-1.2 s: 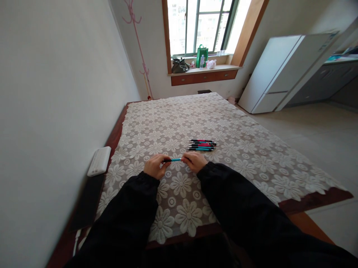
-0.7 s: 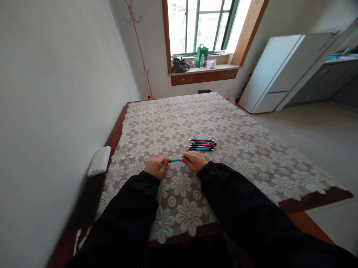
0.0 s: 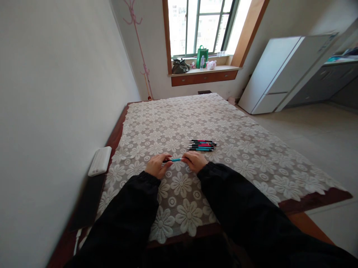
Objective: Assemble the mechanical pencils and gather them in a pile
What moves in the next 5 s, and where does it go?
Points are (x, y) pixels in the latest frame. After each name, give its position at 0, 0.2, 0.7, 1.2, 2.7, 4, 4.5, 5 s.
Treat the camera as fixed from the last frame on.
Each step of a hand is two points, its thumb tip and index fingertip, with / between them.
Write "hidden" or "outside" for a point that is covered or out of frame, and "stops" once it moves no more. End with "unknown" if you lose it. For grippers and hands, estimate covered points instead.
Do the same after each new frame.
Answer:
thin white pencil lead tube: hidden hidden hidden (171, 159) (176, 163) (178, 159) (178, 159) (178, 163)

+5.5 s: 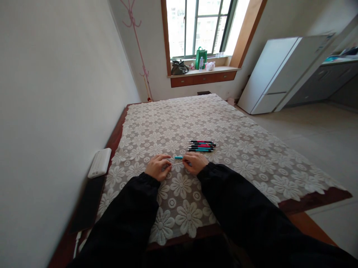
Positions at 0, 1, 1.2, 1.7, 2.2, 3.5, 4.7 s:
right hand: (185, 163)/(184, 164) (184, 160)/(182, 160) (185, 159)/(182, 156) (185, 158)/(183, 159) (185, 158)/(181, 159) (185, 158)/(181, 156) (189, 158)/(185, 160)

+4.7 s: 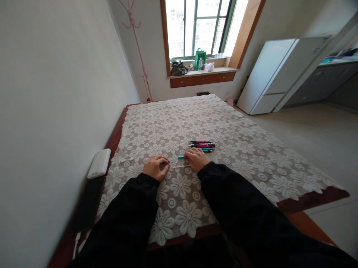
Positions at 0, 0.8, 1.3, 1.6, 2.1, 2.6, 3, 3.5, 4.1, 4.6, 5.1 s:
teal mechanical pencil barrel: (182, 157) hidden hidden hidden hidden (195, 155) (195, 155) (186, 160) (184, 158) (183, 164) (183, 165)
left hand: (167, 166)/(168, 165) (167, 166)/(170, 164) (168, 165)/(170, 164) (167, 164)/(170, 163) (170, 165)/(172, 163) (175, 169)/(176, 166) (174, 169)/(176, 167) (169, 164)/(170, 163) stops
right hand: (188, 158)/(185, 160) (183, 163)/(178, 166) (181, 164)/(177, 165) (181, 163)/(180, 164) (180, 161)/(180, 162) (178, 167)/(176, 166) (177, 168)/(176, 166) (187, 161)/(182, 161) (184, 159)/(182, 159) (182, 166)/(180, 166) (182, 167)/(180, 166)

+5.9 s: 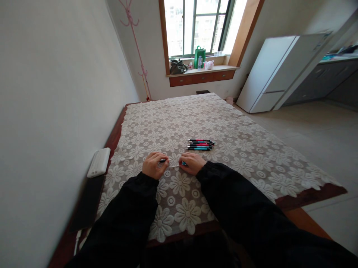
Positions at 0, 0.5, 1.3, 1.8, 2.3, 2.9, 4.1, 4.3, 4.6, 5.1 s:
teal mechanical pencil barrel: (184, 164) (183, 155) (181, 155) (182, 154) (182, 154) (181, 153) (175, 159) (175, 161) (185, 151) (183, 153)
left hand: (167, 160)/(168, 160) (168, 160)/(168, 160) (168, 160)/(168, 160) (167, 159)/(168, 159) (167, 159)/(167, 158) (166, 160)/(167, 158) (169, 161)/(169, 160) (170, 163)/(169, 161) (168, 160)/(169, 160) (163, 167)/(169, 161)
right hand: (180, 166)/(180, 165) (182, 157)/(178, 158) (180, 157)/(179, 156) (181, 157)/(179, 157) (180, 158)/(179, 157) (180, 157)/(177, 153) (178, 162)/(172, 158) (178, 164)/(172, 162) (183, 154)/(180, 154) (182, 157)/(181, 146)

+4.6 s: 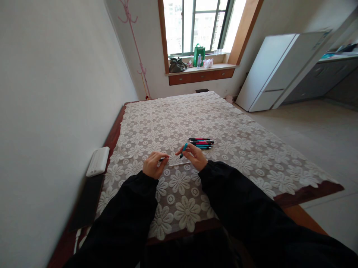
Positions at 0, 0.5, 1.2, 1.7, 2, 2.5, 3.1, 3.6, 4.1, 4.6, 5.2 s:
teal mechanical pencil barrel: (184, 150) (182, 152) (183, 155) (183, 151) (185, 154) (184, 160) (183, 159) (183, 156) (182, 157) (181, 157) (179, 159)
thin white pencil lead tube: (177, 165) (177, 165) (177, 165) (177, 165) (177, 165) (175, 164) (174, 161) (173, 157) (173, 156) (172, 155) (173, 159)
left hand: (167, 159)/(168, 159) (162, 166)/(169, 160) (167, 164)/(167, 163) (166, 163)/(167, 162) (165, 165)/(167, 165) (166, 166)/(167, 167) (170, 163)/(171, 163) (168, 160)/(169, 160) (165, 157)/(166, 157) (165, 158)/(167, 158) (170, 162)/(171, 161)
right hand: (182, 153)/(180, 153) (182, 156)/(180, 145) (182, 156)/(178, 151) (183, 154)/(180, 148) (185, 155)/(181, 154) (180, 163)/(181, 163) (178, 162)/(179, 162) (177, 160)/(178, 157) (180, 159)/(175, 155) (180, 159)/(175, 155) (179, 161)/(175, 158)

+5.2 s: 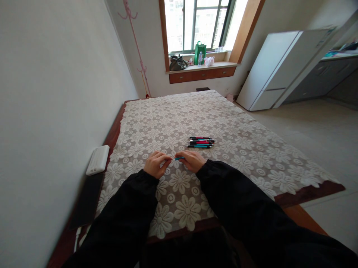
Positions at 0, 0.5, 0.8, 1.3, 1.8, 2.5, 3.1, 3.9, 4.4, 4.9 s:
black pencil grip and tip: (164, 162) (163, 161) (162, 161) (164, 163) (162, 161) hidden hidden (162, 159) (160, 152) (159, 151)
thin white pencil lead tube: (173, 158) (174, 158) (175, 159) (174, 160) (171, 157) (169, 157) (169, 157) (173, 151) stops
left hand: (171, 160)/(172, 160) (169, 159)/(170, 159) (168, 158)/(169, 159) (171, 162)/(172, 161) (168, 159)/(169, 159) (165, 158)/(167, 157) (166, 159)/(168, 158) (167, 159)/(165, 148) (160, 155)/(162, 152) (160, 153)/(161, 150)
right hand: (180, 160)/(176, 157) (178, 163)/(179, 159) (184, 161)/(183, 160) (179, 161)/(177, 157) (179, 160)/(181, 157) (179, 158)/(181, 157) (180, 159)/(180, 159) (181, 161)/(177, 160) (183, 155)/(180, 153) (184, 156)/(180, 154)

